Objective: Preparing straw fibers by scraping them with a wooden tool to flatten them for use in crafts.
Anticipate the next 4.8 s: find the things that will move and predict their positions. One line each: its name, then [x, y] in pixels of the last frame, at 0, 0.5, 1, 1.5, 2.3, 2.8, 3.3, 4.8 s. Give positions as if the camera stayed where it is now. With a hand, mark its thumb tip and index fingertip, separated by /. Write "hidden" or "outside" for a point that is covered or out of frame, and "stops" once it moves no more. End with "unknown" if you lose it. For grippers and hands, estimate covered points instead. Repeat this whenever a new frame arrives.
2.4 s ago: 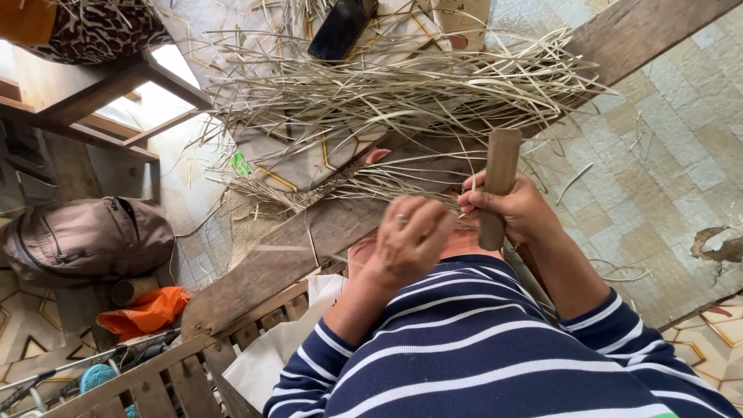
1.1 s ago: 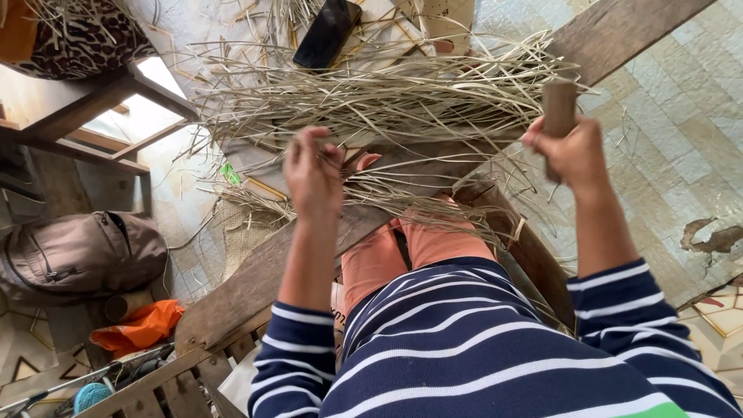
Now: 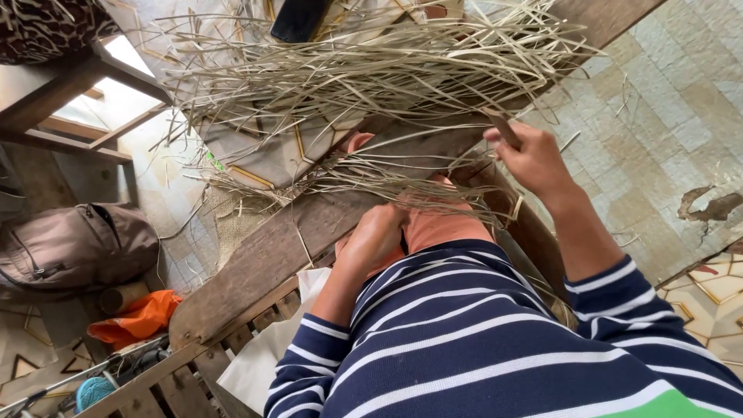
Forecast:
flat wooden scraper: [509, 135] [523, 229] [506, 216] [492, 214] [471, 162] [506, 198] [515, 198] [650, 193]
long pale straw strand: hidden hidden hidden [511, 206] [490, 218] [474, 191] [470, 189] [389, 238]
left hand: [398, 223]/[404, 223] [410, 248]/[412, 245] [434, 258]/[435, 252] [438, 261]/[442, 255] [469, 210]/[488, 210] [451, 187]/[459, 188] [459, 198]/[462, 192] [442, 198]/[448, 209]
right hand: [498, 151]/[486, 141] [503, 243]/[508, 237] [494, 230]/[497, 222] [482, 224]/[485, 222] [446, 174]/[449, 172] [477, 219]/[481, 191] [484, 196]/[492, 189] [628, 176]/[643, 177]

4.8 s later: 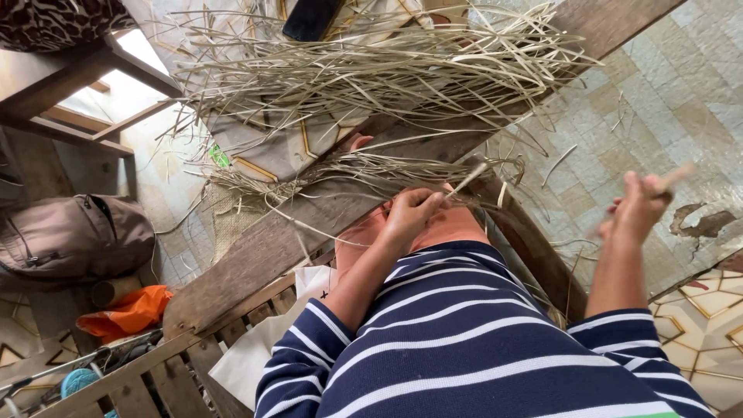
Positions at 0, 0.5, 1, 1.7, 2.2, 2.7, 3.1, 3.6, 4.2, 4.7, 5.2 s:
flat wooden scraper: [644, 199] [474, 200] [455, 187] [476, 220] [584, 129] [529, 118] [462, 186] [455, 196] [480, 189] [699, 194] outside
long pale straw strand: [389, 232] [388, 216] [394, 216] [387, 239] [375, 243] [397, 245] [395, 204] [403, 215] [446, 216] [537, 205] [448, 170]
left hand: [442, 195]/[448, 206] [458, 210]/[451, 217] [446, 210]/[435, 220] [438, 211]/[442, 221] [428, 230]/[419, 237] [439, 243]/[427, 246] [423, 207]/[425, 209] [395, 222]/[399, 216] [447, 238]/[451, 225] [396, 239]/[394, 242] [361, 247]/[363, 246]
right hand: [624, 182]/[637, 183] [458, 200]/[472, 199] [440, 194]/[453, 193] [454, 215]/[442, 198] [558, 121]/[542, 128] [511, 123]/[515, 141] [445, 202]/[445, 202] [454, 216]/[448, 209] [457, 191]/[456, 193] outside [701, 162]/[716, 167]

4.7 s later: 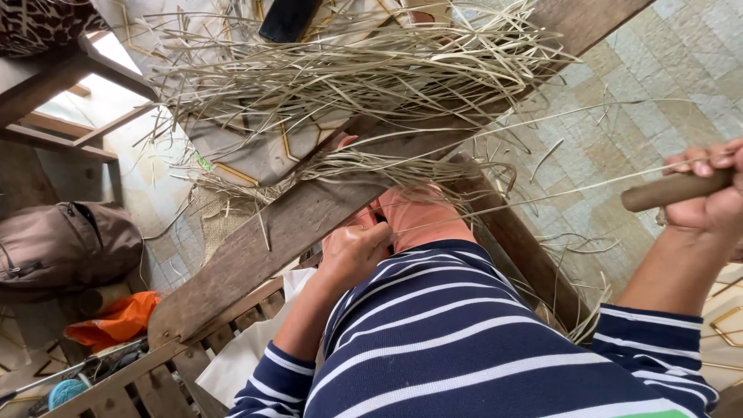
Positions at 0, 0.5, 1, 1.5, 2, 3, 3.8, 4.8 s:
flat wooden scraper: [683, 187] [727, 166] [482, 208] [403, 198] [489, 139] [457, 160] [590, 129] [560, 138]
long pale straw strand: [522, 202] [432, 168] [421, 220] [391, 223] [425, 215] [421, 223] [461, 204] [430, 211]
left hand: [381, 239]/[380, 242] [346, 249]/[348, 247] [395, 250]/[387, 253] [393, 242]/[395, 243] [386, 254]/[383, 257] [395, 253]/[389, 212] [375, 234]/[384, 225] [349, 223]/[353, 246]
right hand: outside/[739, 162] [685, 154]/[700, 158] [453, 215]/[442, 224] [399, 204]/[413, 207] [456, 151]/[469, 173] [445, 174]/[464, 189] [567, 126]/[566, 143] [544, 130]/[532, 148]

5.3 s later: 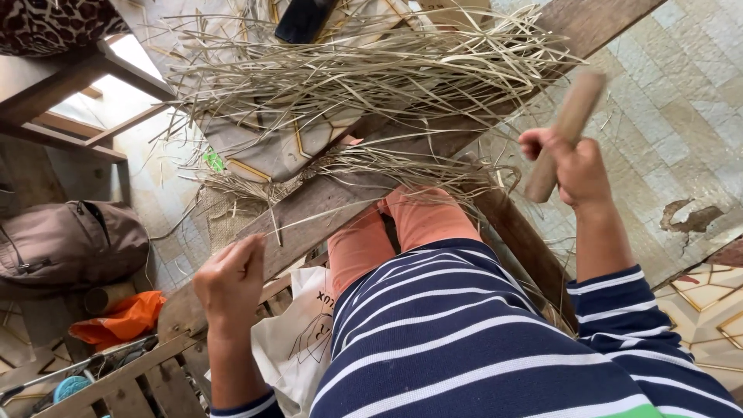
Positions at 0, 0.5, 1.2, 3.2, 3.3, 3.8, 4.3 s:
flat wooden scraper: [565, 137] [440, 174] [551, 151] [574, 148] [541, 158] [631, 107] [584, 165]
long pale straw strand: [366, 202] [348, 210] [424, 184] [480, 166] [475, 171] [491, 195] [474, 199]
left hand: [264, 243]/[264, 240] [247, 259]/[249, 258] [251, 220]/[256, 198] [101, 286]/[47, 270] [186, 250]/[165, 223] [420, 241]/[425, 243] [408, 235]/[409, 243]
right hand: [538, 138]/[523, 141] [442, 186]/[442, 172] [536, 176]/[538, 164] [571, 134]/[550, 154] [539, 142]/[524, 161] [637, 83]/[602, 101] [556, 159]/[563, 137]

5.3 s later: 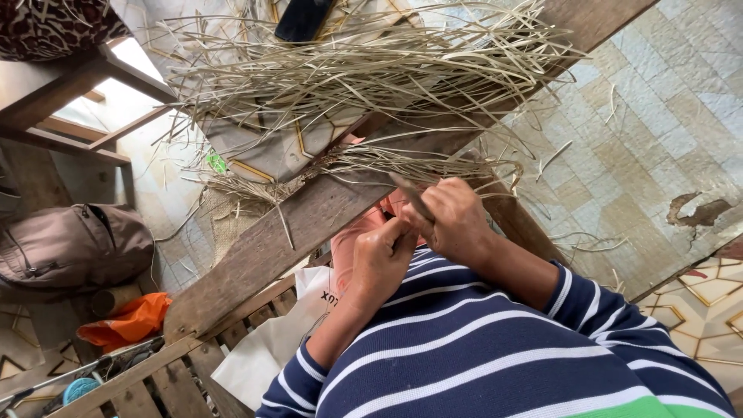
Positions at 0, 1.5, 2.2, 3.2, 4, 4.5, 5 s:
flat wooden scraper: [416, 200] [570, 74] [514, 82] [458, 193] [452, 191] [552, 139] [436, 220]
long pale straw strand: [406, 226] [477, 207] [437, 188] [404, 203] [430, 211] [476, 209] [419, 237]
left hand: [416, 233]/[410, 244] [374, 270]/[370, 295] [382, 255]/[380, 260] [382, 209]/[396, 205] [436, 216]/[432, 220] [416, 258]/[411, 267] [424, 246]/[437, 242]
right hand: [402, 211]/[423, 212] [557, 76]/[571, 56] [493, 94]/[495, 111] [453, 210]/[449, 208] [433, 195]/[438, 202] [525, 144]/[528, 160] [423, 197]/[431, 231]

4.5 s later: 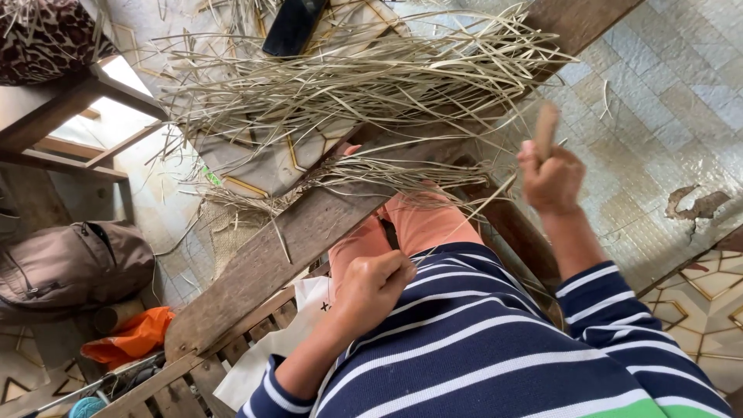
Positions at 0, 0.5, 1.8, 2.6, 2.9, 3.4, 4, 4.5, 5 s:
flat wooden scraper: [544, 142] [430, 230] [412, 206] [481, 147] [439, 182] [424, 178] [432, 154] [422, 164] [435, 151]
long pale straw strand: [470, 216] [414, 248] [397, 233] [442, 205] [414, 215] [413, 220] [414, 214] [413, 223] [418, 225]
left hand: [412, 269]/[407, 279] [419, 257]/[432, 252] [401, 247]/[390, 258] [414, 232]/[415, 230] [421, 229]/[419, 226] [411, 226]/[413, 234] [405, 232]/[406, 237] [411, 231]/[409, 231] [409, 252]/[405, 257]
right hand: [517, 147]/[521, 163] [416, 208]/[425, 241] [402, 216]/[415, 226] [464, 165]/[482, 180] [428, 185]/[425, 203] [411, 195]/[431, 201] [419, 168]/[439, 182] [413, 182]/[436, 197] [424, 167]/[442, 174]

